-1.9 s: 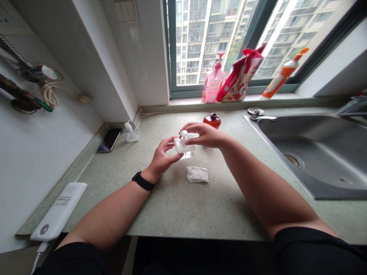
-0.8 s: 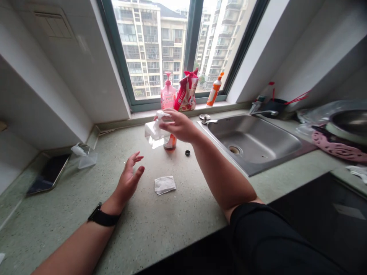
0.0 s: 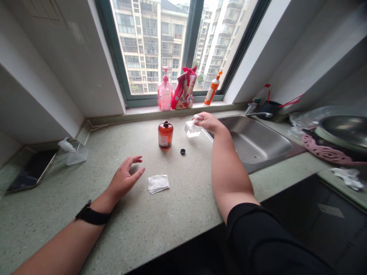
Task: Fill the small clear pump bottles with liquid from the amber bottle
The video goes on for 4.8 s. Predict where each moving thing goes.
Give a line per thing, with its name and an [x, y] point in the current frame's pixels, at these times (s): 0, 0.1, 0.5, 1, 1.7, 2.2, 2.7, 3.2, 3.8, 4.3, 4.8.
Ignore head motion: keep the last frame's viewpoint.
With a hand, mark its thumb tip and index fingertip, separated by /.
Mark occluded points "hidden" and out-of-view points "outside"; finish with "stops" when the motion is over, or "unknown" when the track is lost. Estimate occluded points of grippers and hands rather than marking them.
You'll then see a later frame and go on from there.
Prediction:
small clear pump bottle: [76, 156] [76, 156] [76, 156] [76, 156] [75, 151] [99, 148] [126, 157] [127, 158] [121, 157] [124, 161] [125, 160]
white pump head with tube: [66, 145] [66, 145] [66, 145] [66, 145] [68, 146] [103, 139] [133, 148] [134, 148] [128, 148] [132, 150] [132, 150]
left hand: [144, 168]/[142, 158] [144, 168]/[142, 158] [143, 168]/[143, 159] [106, 151]/[93, 141] [86, 153]/[63, 145] [109, 152]/[90, 138] [132, 163]/[122, 145] [135, 163]/[122, 146] [132, 163]/[113, 145] [139, 167]/[118, 146] [138, 166]/[115, 145]
right hand: [191, 124]/[192, 123] [191, 126]/[192, 124] [193, 130]/[190, 124] [156, 127]/[151, 126] [140, 161]/[136, 165] [138, 154]/[135, 153] [126, 149]/[142, 152] [125, 150]/[140, 152] [141, 141]/[141, 134] [127, 158]/[130, 143] [126, 161]/[126, 149]

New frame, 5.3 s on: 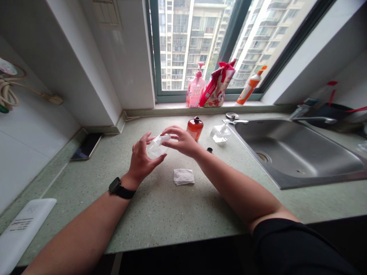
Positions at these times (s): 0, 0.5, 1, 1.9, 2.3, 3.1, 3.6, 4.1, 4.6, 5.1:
small clear pump bottle: [155, 148] [154, 145] [158, 146] [160, 147] [162, 146] [164, 148] [168, 152] stops
white pump head with tube: [165, 138] [177, 135] [195, 143] [231, 151] [229, 152] [228, 151] [223, 151] stops
left hand: [166, 155]/[150, 133] [159, 152]/[152, 133] [164, 155]/[158, 138] [164, 154]/[157, 139] [164, 155]/[158, 139] [167, 157]/[159, 141] [169, 160]/[161, 146] [167, 160]/[161, 145] [167, 160]/[162, 145] [167, 161]/[161, 149]
right hand: [160, 144]/[161, 137] [174, 140]/[172, 136] [194, 146]/[193, 144] [225, 153]/[223, 152] [224, 154]/[221, 150] [223, 155]/[220, 151] [237, 134]/[236, 134] [205, 117]/[216, 101] [187, 136]/[199, 119] [185, 140]/[192, 128]

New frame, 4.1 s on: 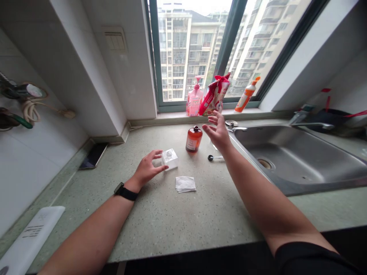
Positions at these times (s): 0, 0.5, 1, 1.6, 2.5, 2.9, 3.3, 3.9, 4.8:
amber bottle: [194, 139] [195, 140] [191, 141] [187, 142] stops
right hand: [204, 126]/[213, 111] [188, 144]/[199, 127] [186, 148]/[193, 136] [186, 148]/[189, 134] [191, 148]/[184, 137] stops

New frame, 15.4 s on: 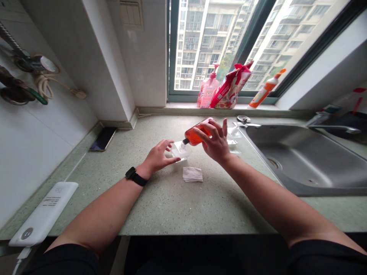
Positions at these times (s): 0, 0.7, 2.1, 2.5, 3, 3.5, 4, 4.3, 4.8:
right hand: [204, 137]/[193, 129] [204, 136]/[192, 129] [203, 135]/[191, 130] [204, 135]/[190, 129] [204, 135]/[190, 130] [204, 135]/[189, 130] [203, 136]/[187, 131] [202, 135]/[186, 131] [201, 135]/[184, 132]

